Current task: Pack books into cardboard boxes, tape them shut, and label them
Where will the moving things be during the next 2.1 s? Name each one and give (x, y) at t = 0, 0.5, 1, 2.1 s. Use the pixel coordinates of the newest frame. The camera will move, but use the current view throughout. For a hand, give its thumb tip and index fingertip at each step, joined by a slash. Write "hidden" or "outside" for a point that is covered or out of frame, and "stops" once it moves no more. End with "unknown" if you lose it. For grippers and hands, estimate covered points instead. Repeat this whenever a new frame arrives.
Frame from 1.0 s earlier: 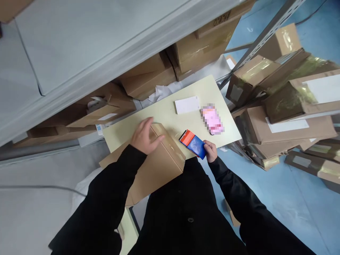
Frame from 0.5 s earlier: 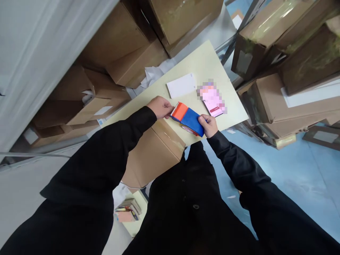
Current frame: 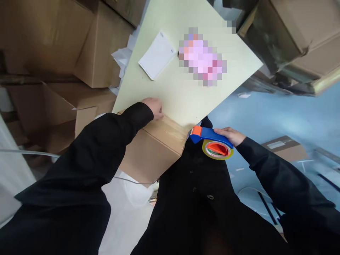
brown cardboard box: (150, 147) (150, 152) (150, 148) (128, 152)
blue and orange tape dispenser: (211, 142) (202, 150) (201, 153) (183, 119)
left hand: (162, 117)/(157, 119) (159, 123)/(156, 120) (159, 125)/(153, 122) (140, 123)/(139, 101)
right hand: (214, 130)/(217, 139) (205, 141)/(205, 149) (205, 142)/(205, 152) (189, 104)/(184, 112)

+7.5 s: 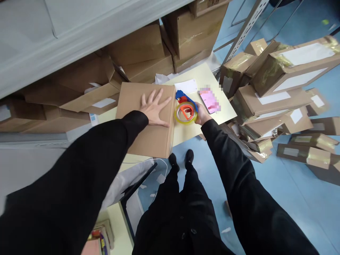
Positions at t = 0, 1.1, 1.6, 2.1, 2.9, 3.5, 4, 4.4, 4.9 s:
brown cardboard box: (146, 119) (141, 112) (140, 110) (139, 121) (137, 124) (136, 126) (141, 125) (144, 125) (148, 124)
blue and orange tape dispenser: (186, 108) (195, 133) (198, 138) (185, 115) hidden hidden (127, 8) outside outside
left hand: (169, 123)/(167, 94) (166, 137)/(170, 106) (178, 130)/(176, 109) (166, 131)/(162, 101) (161, 146)/(167, 116) (161, 132)/(145, 108) unknown
right hand: (192, 104)/(188, 107) (193, 122)/(194, 123) (202, 131)/(198, 135) (189, 108)/(185, 113) unknown

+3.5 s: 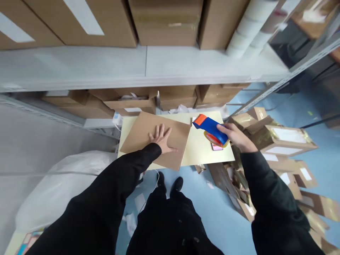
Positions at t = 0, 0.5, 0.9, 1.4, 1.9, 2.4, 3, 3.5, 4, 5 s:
brown cardboard box: (156, 139) (159, 139) (160, 139) (162, 140) (163, 137) (164, 140) (163, 134) (161, 135) (157, 135) (160, 136)
blue and orange tape dispenser: hidden (195, 86) (198, 50) (190, 54) (193, 55) stops

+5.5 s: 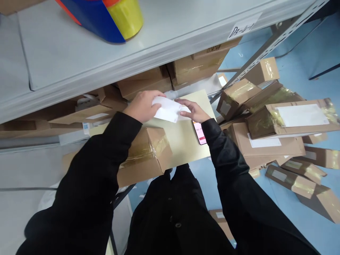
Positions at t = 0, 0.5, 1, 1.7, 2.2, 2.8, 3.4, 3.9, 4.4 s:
white shipping label: (169, 110) (164, 112) (163, 107) (137, 137) (97, 184) (91, 208) (82, 210) (46, 224) (77, 208)
left hand: (159, 105)/(165, 98) (177, 107)/(176, 111) (170, 99)/(168, 104) (121, 120)/(131, 116) (87, 206)/(98, 192) (72, 244)/(90, 226) (66, 242)/(84, 230) (63, 245)/(72, 240) (41, 226)/(49, 222)
right hand: (180, 113)/(177, 106) (179, 111)/(179, 111) (183, 109)/(184, 111) (150, 128)/(151, 104) (105, 208)/(93, 189) (105, 231)/(90, 232) (98, 233)/(80, 237) outside/(58, 248) (80, 215)/(96, 206)

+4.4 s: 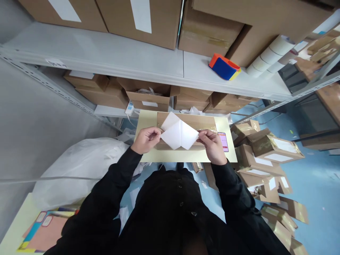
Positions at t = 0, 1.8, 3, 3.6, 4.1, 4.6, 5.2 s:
brown cardboard box: (186, 127) (186, 127) (186, 127) (186, 127) (186, 127) (186, 131) (224, 157)
white shipping label: (186, 135) (208, 141) (192, 144) (189, 129) (186, 127) (188, 127) (228, 150)
right hand: (200, 134)/(200, 137) (220, 141)/(219, 143) (207, 139)/(207, 142) (197, 127)/(199, 117) (199, 131)/(206, 122) (217, 127)/(214, 127) (280, 171)/(259, 164)

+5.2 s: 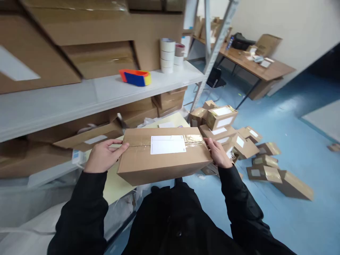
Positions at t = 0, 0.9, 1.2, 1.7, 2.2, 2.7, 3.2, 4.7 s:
brown cardboard box: (166, 154) (248, 170) (248, 170) hidden hidden hidden hidden hidden
left hand: (128, 146)/(122, 145) (202, 137)/(196, 132) (158, 149)/(152, 145) (94, 228)/(92, 226) outside outside outside outside
right hand: (207, 138)/(199, 140) (251, 133)/(251, 128) (195, 136)/(193, 134) (127, 186)/(125, 182) (96, 226)/(96, 226) outside outside outside

